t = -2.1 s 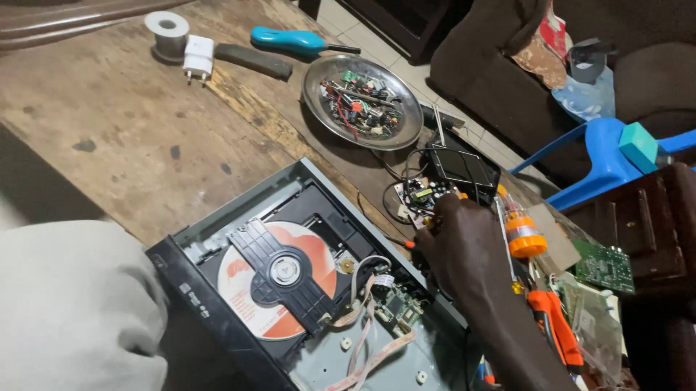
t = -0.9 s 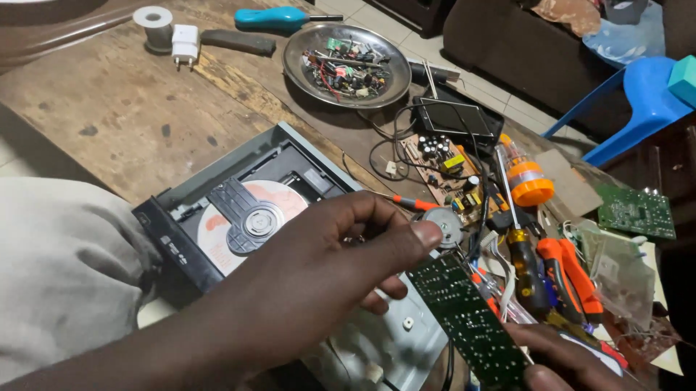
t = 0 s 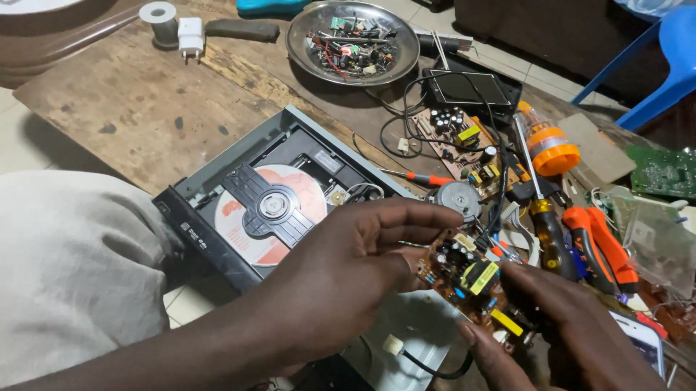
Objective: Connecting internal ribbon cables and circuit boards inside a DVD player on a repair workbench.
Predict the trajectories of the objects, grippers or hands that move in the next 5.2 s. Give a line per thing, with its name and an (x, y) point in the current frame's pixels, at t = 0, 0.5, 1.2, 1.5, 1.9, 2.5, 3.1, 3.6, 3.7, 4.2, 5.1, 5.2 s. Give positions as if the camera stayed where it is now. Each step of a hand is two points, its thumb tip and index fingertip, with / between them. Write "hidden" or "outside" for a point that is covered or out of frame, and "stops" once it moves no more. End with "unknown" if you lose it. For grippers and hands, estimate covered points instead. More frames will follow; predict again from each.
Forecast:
small brown power supply circuit board: (478, 288) (488, 286) (471, 296) (457, 296) (456, 293) (446, 306) (398, 301) (389, 296) (390, 298) (390, 299) stops
white and pink ribbon cables: hidden hidden (359, 279) hidden hidden hidden (370, 239) (363, 245) (364, 247) (365, 257) (374, 261) (378, 258)
left hand: (406, 273)/(467, 224) (422, 257)/(441, 249) (354, 250)/(315, 265) (369, 292)/(347, 262) (376, 277)/(358, 256) (359, 287)/(381, 216) (345, 281)/(355, 249) (353, 282)/(366, 214) (349, 283)/(366, 222) (357, 292)/(350, 263) (339, 269)/(330, 273) (341, 268)/(333, 268)
right hand: (477, 330)/(506, 253) (477, 327)/(499, 260) (456, 334)/(477, 272) (445, 338)/(466, 268) (446, 335)/(472, 263) (446, 351)/(452, 281) (390, 320)/(403, 295) (376, 313)/(395, 292) (376, 314)/(397, 294) (375, 305)/(392, 287) (383, 311)/(402, 274) (384, 311)/(403, 278)

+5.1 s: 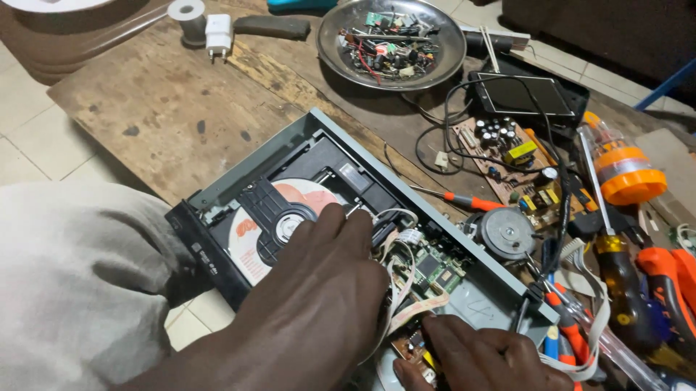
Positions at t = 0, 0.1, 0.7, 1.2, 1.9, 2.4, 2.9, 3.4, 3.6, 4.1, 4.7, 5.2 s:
small brown power supply circuit board: (416, 342) (415, 345) (415, 345) (426, 350) hidden hidden hidden hidden hidden hidden (424, 359) (416, 350)
white and pink ribbon cables: (400, 288) (403, 285) (404, 287) (405, 291) hidden hidden hidden hidden hidden hidden (383, 331) (393, 311)
left hand: (361, 308)/(350, 311) (363, 307)/(354, 305) (373, 299)/(358, 301) (374, 296)/(372, 301) (442, 374)/(430, 365) (440, 368)/(422, 359) (441, 373)/(418, 366) (441, 374)/(420, 365) (441, 374)/(421, 366) (444, 367)/(424, 373) (403, 296)/(416, 258) (368, 285)/(378, 282)
right hand: (409, 353)/(433, 312) (409, 352)/(434, 317) (409, 368)/(429, 313) outside/(450, 332) (472, 386)/(457, 345) (468, 390)/(459, 343) (470, 387)/(460, 342) (468, 390)/(458, 344) outside/(456, 345) (463, 390)/(457, 344) (502, 364)/(496, 324) (437, 366)/(441, 320)

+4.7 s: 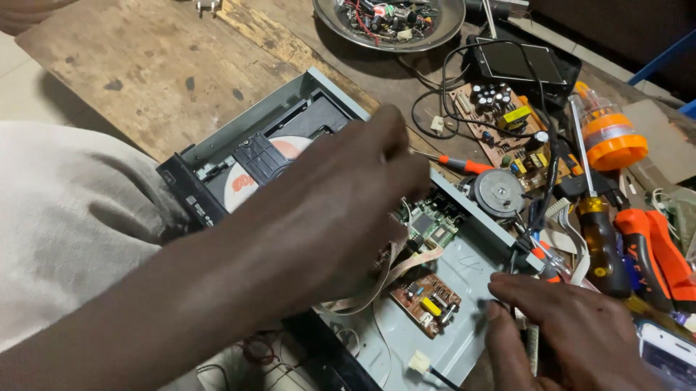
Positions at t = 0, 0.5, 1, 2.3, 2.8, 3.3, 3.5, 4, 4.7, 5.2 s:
small brown power supply circuit board: (422, 295) (415, 289) (416, 289) (412, 285) (414, 287) (423, 286) stops
white and pink ribbon cables: (383, 272) (392, 256) (395, 247) (386, 257) (394, 252) (408, 252) (416, 247) (449, 304) (418, 259) (430, 239)
left hand: (402, 239)/(415, 204) (368, 232)/(377, 229) (382, 215)/(391, 215) (372, 182)/(391, 150) (394, 193)/(407, 183) (407, 201)/(422, 154) (431, 212)/(438, 163) (387, 175)/(418, 158) (435, 210)/(447, 169) (416, 222)/(456, 191)
right hand: (489, 309)/(483, 277) (431, 310)/(435, 269) (436, 307)/(437, 272) (426, 302)/(423, 285) (425, 309)/(421, 282) (431, 282)/(449, 241) (438, 269)/(474, 219) (492, 313)/(499, 289) (465, 290)/(456, 278) (449, 251)/(447, 226)

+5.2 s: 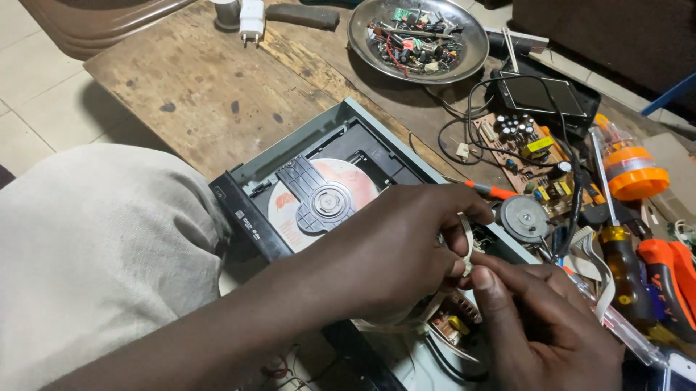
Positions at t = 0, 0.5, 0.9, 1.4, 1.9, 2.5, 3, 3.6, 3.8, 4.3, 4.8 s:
white and pink ribbon cables: (463, 264) (445, 255) (418, 278) (411, 294) (406, 297) (407, 302) (422, 307) (443, 286) (445, 287) (440, 287) (438, 278)
left hand: (452, 248)/(488, 220) (435, 242)/(464, 202) (411, 246)/(458, 195) (393, 253)/(433, 166) (402, 247)/(419, 200) (412, 251)/(425, 201) (425, 252)/(453, 183) (422, 260)/(461, 182) (431, 253)/(460, 187) (411, 260)/(438, 203) (413, 262)/(438, 201)
right hand: (481, 276)/(479, 252) (458, 264)/(457, 250) (442, 263)/(446, 249) (439, 258)/(443, 248) (436, 259)/(439, 253) (437, 262)/(440, 251) (447, 297)/(447, 264) (439, 297)/(445, 267) (441, 301)/(444, 269) (436, 290)/(440, 268) (430, 283)/(431, 264)

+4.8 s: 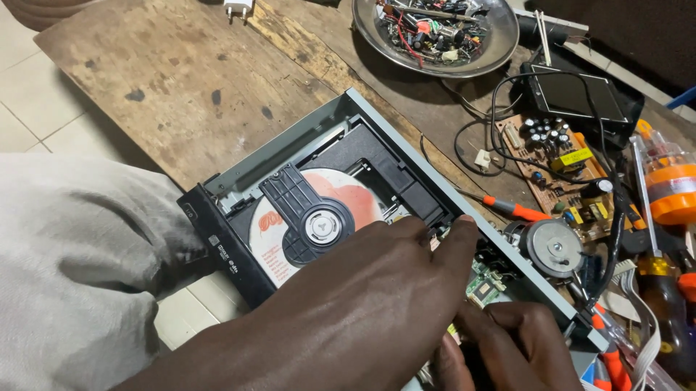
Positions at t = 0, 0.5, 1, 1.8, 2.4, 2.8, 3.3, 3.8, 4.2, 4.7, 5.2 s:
white and pink ribbon cables: (452, 331) (464, 293) (468, 297) (454, 331) (453, 334) (448, 348) hidden hidden hidden hidden (443, 363)
left hand: (423, 312)/(456, 236) (437, 316)/(451, 283) (436, 303)/(459, 286) (437, 303)/(428, 299) (432, 305)/(424, 309) (435, 309)/(423, 317) (446, 315)/(432, 319) (483, 314)/(444, 308) (470, 330)/(444, 328) (484, 336)/(456, 327) (447, 322)/(421, 309)
right hand: (440, 332)/(442, 306) (449, 333)/(463, 292) (474, 332)/(474, 299) (462, 312)/(451, 286) (465, 307)/(460, 287) (461, 304)/(461, 286) (460, 307)/(455, 293) (465, 344)/(463, 341) (455, 332)/(450, 348) (465, 367)/(444, 331) (449, 346)/(445, 310)

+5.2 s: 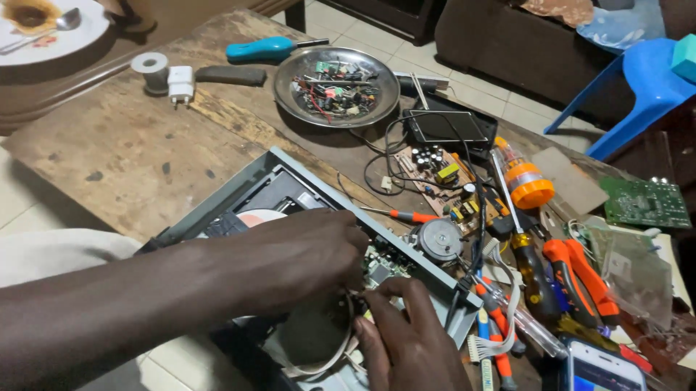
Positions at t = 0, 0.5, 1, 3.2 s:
small brown power supply circuit board: (363, 318) (367, 315) (372, 312) (378, 329)
white and pink ribbon cables: (347, 326) (348, 320) (351, 322) (349, 307)
left hand: (347, 296)/(326, 290) (356, 302)/(339, 300) (337, 293)/(337, 297) (310, 351)/(294, 351)
right hand: (361, 320)/(360, 295) (361, 322)/(352, 307) (369, 318)/(369, 289) outside/(500, 355)

